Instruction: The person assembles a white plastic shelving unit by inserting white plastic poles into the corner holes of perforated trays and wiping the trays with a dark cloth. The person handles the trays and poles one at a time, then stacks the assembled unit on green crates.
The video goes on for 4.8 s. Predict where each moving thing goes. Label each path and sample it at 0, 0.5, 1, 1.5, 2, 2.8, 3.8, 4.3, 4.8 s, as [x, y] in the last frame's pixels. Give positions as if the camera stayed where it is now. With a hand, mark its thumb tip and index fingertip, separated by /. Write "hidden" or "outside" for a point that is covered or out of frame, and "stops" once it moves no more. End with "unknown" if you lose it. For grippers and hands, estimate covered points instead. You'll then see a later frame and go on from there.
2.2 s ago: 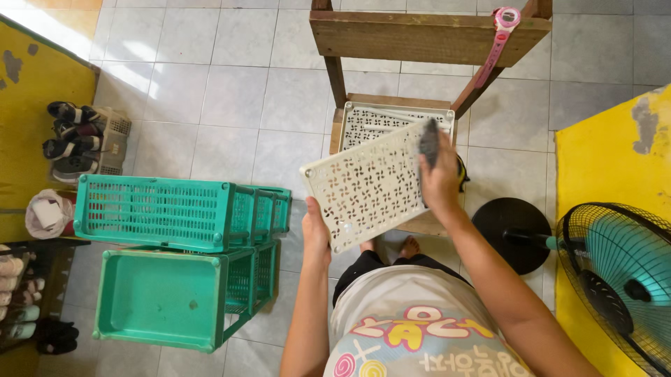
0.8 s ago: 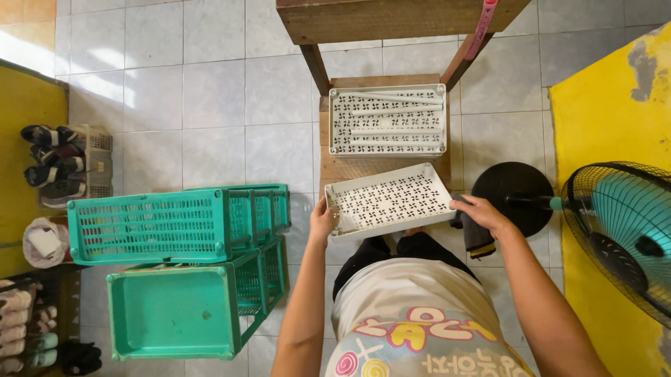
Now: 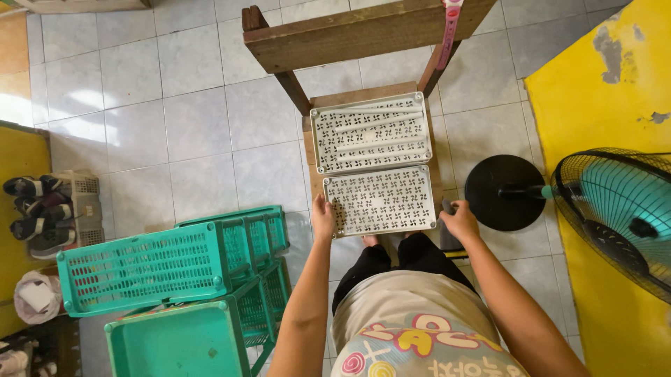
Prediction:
dark gray cloth with yellow trim: [451, 228] [441, 169] [430, 170] [399, 141] [389, 176] [391, 220] [454, 200] [468, 192] [441, 145]
white plastic pole: [375, 155] [380, 153] [392, 129] [420, 160] [405, 159] [392, 213] [385, 199] [376, 176] [376, 176]
white plastic pole: [377, 143] [377, 143] [377, 143] [377, 143] [377, 143] [377, 143] [377, 143] [380, 134] [445, 142]
left hand: [327, 201]/[319, 189] [361, 159]/[363, 153] [385, 169]/[379, 169] [410, 196]/[416, 200] [407, 201]/[401, 201] [345, 177]/[346, 179] [357, 200]/[347, 199] [391, 154]/[389, 149] [434, 169]/[426, 160]
right hand: [439, 210]/[455, 200] [452, 167]/[451, 164] [454, 162]/[448, 153] [426, 124]/[432, 104] [404, 168]/[398, 157] [383, 207]/[377, 201] [450, 188]/[446, 179] [470, 181]/[466, 170] [459, 148]/[458, 128]

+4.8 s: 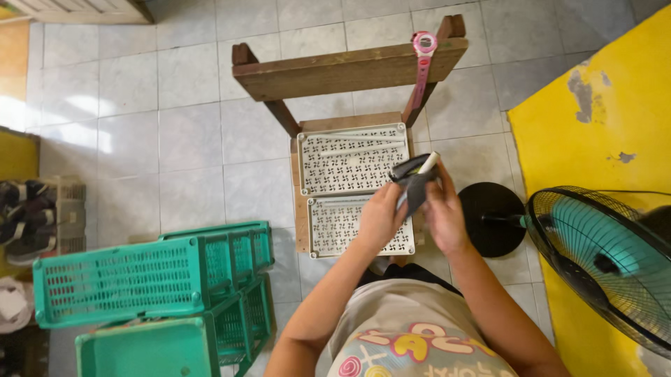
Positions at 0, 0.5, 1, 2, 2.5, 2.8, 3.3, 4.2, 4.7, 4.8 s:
dark gray cloth with yellow trim: [414, 180] [381, 180] [378, 220] [378, 244] [406, 230] [405, 234] [405, 223] [354, 174] [365, 187] [364, 194]
white plastic pole: [415, 180] [379, 225] [391, 235] [362, 232] [335, 229] [355, 232] [358, 237] stops
white plastic pole: [362, 150] [362, 150] [362, 150] [362, 150] [362, 150] [362, 150] [362, 150] [375, 160] [373, 188] [373, 189]
left hand: [407, 203]/[400, 194] [389, 213]/[384, 211] [368, 205]/[363, 189] [346, 222]/[349, 217] [312, 224]/[316, 226] [334, 221]/[339, 225] [353, 184]/[351, 181] [368, 205]/[365, 196] [367, 228]/[363, 221] [365, 231]/[358, 224]
right hand: [430, 185]/[431, 165] [405, 163]/[389, 164] [386, 195]/[371, 191] [368, 232]/[379, 231] [399, 216]/[414, 223] [401, 221]/[416, 227] [409, 209]/[415, 217] [377, 163]/[370, 159] [388, 166]/[369, 166] [381, 176]/[367, 176]

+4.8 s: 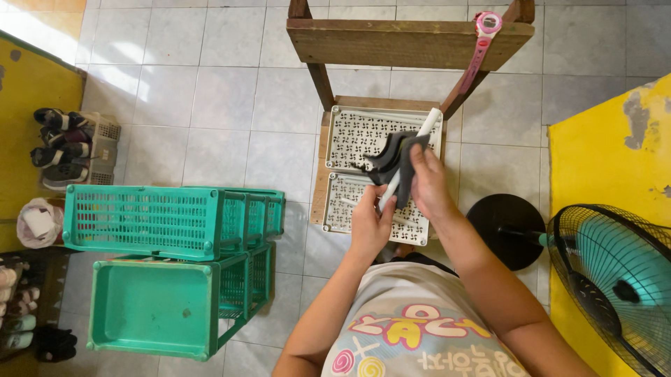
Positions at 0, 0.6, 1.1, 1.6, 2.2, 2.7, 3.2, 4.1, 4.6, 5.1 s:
dark gray cloth with yellow trim: [398, 162] [422, 181] [397, 210] [401, 216] [424, 213] [430, 210] [424, 164] [419, 134] [399, 167] [400, 179]
white plastic pole: [408, 160] [432, 202] [409, 210] [395, 193] [354, 186] [385, 203] [376, 190] stops
white plastic pole: [385, 115] [385, 115] [385, 115] [385, 115] [385, 115] [385, 115] [385, 115] [425, 129] [417, 162] [414, 171]
left hand: [393, 200]/[386, 192] [377, 177]/[377, 167] [388, 168]/[383, 162] [379, 174]/[377, 170] [307, 179]/[311, 183] [356, 195]/[353, 200] [387, 145]/[389, 128] [412, 156]/[406, 151] [404, 196]/[405, 205] [405, 205]/[395, 203]
right hand: [420, 147]/[404, 145] [447, 149]/[416, 168] [409, 183]/[392, 199] [397, 193]/[393, 194] [425, 192]/[426, 198] [461, 180]/[443, 183] [459, 149]/[434, 145] [455, 132]/[431, 122] [424, 150]/[414, 143] [415, 167]/[403, 160]

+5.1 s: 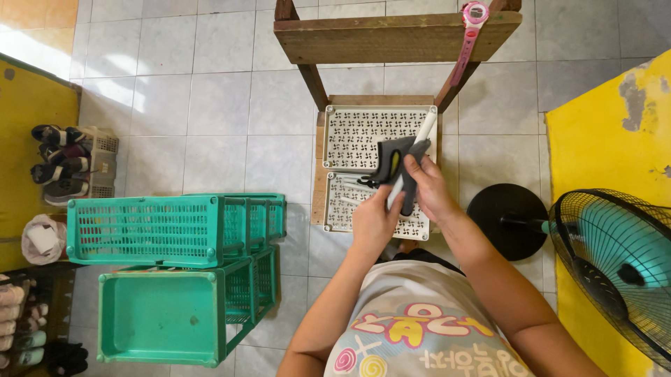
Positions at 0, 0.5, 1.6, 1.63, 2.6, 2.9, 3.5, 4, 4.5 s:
dark gray cloth with yellow trim: [398, 168] [393, 201] [393, 218] [393, 218] [412, 169] [401, 135] [396, 140] stops
white plastic pole: [412, 159] [403, 196] [367, 195] [367, 195] [325, 176] [320, 175] [329, 157] stops
left hand: [405, 194]/[394, 193] [384, 157]/[397, 151] [348, 179]/[342, 183] [347, 179]/[342, 181] [311, 178]/[309, 172] [326, 178]/[324, 171] [323, 162]/[323, 150] stops
right hand: [413, 156]/[401, 150] [403, 171]/[382, 180] [382, 212]/[393, 212] [382, 212]/[393, 213] [406, 169]/[418, 160] [381, 156]/[383, 142] [333, 165]/[328, 161] stops

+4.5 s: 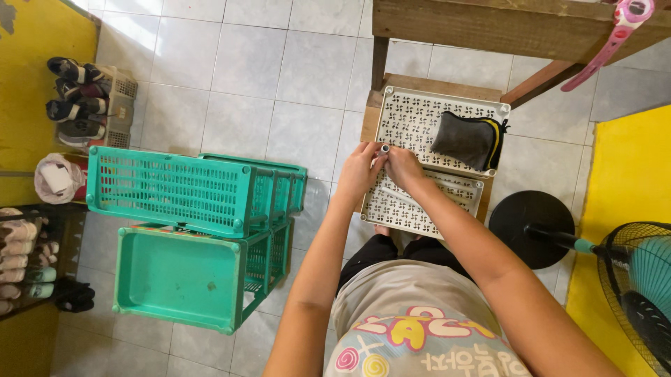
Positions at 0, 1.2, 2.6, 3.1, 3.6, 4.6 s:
white plastic pole: [435, 179] [435, 179] [435, 179] [435, 179] [435, 179] [433, 202]
white plastic pole: hidden [428, 187] [379, 209] [381, 205] [376, 216] [364, 224]
white plastic pole: [384, 152] [371, 170] [389, 156] stops
left hand: [385, 156]/[382, 147] [368, 178]/[354, 167] [379, 222]/[382, 205] [380, 216]/[378, 207] [378, 222]/[374, 215] [381, 230]/[366, 207]
right hand: [387, 158]/[379, 155] [427, 195]/[425, 188] [379, 220]/[381, 212] [382, 216]/[383, 210] [400, 224]/[399, 224] [424, 208]/[427, 202]

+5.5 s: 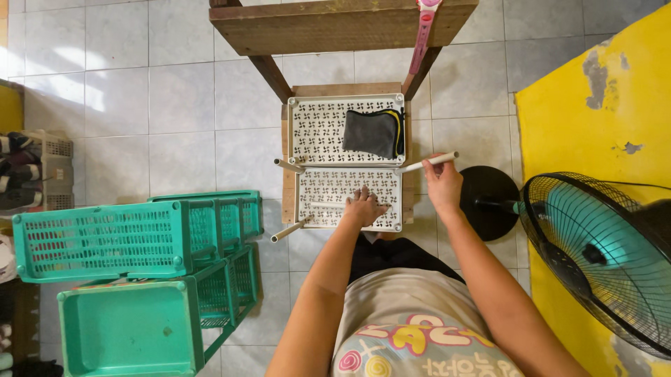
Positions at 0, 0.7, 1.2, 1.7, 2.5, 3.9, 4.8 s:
white perforated tray: [347, 130] [347, 130] [347, 130] [347, 130] [347, 130] [347, 130] [338, 111]
dark gray cloth with yellow trim: [373, 133] [373, 133] [373, 133] [373, 133] [373, 133] [373, 133] [364, 112]
white plastic pole: [429, 162] [412, 162] [398, 163] [398, 163] [398, 163] [398, 163] hidden
white plastic pole: [351, 206] [351, 206] [354, 211] [413, 205] [409, 227] [402, 230] [402, 230]
left hand: [386, 208]/[373, 194] [377, 222]/[377, 195] [357, 211]/[358, 205] [374, 230]/[368, 204] [363, 234]/[367, 205] [344, 162]/[347, 168] [326, 145]/[328, 150]
right hand: [425, 161]/[432, 159] [408, 166]/[410, 163] [403, 185]/[419, 174] [425, 201]/[428, 198] [412, 231]/[417, 225] [366, 171]/[369, 160] [358, 127]/[358, 114]

